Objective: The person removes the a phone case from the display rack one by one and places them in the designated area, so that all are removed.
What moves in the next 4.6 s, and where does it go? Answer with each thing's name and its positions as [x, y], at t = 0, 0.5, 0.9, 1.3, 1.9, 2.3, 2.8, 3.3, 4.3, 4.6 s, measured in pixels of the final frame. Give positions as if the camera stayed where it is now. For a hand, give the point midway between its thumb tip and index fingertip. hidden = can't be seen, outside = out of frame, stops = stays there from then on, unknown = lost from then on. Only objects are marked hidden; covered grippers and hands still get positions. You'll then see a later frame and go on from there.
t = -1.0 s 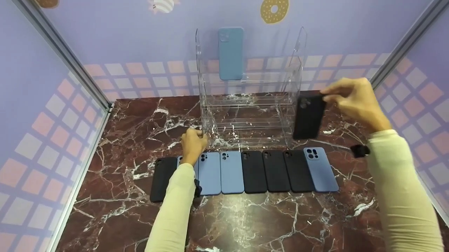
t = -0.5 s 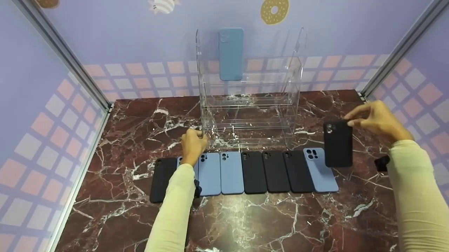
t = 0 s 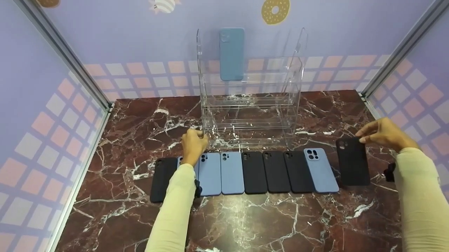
black phone case: [353, 162] [350, 170] [347, 170] stops
right hand: [355, 136] [352, 145] [347, 146] [345, 146] [343, 147] [342, 146] [333, 131] [315, 106] [250, 75] [244, 69]

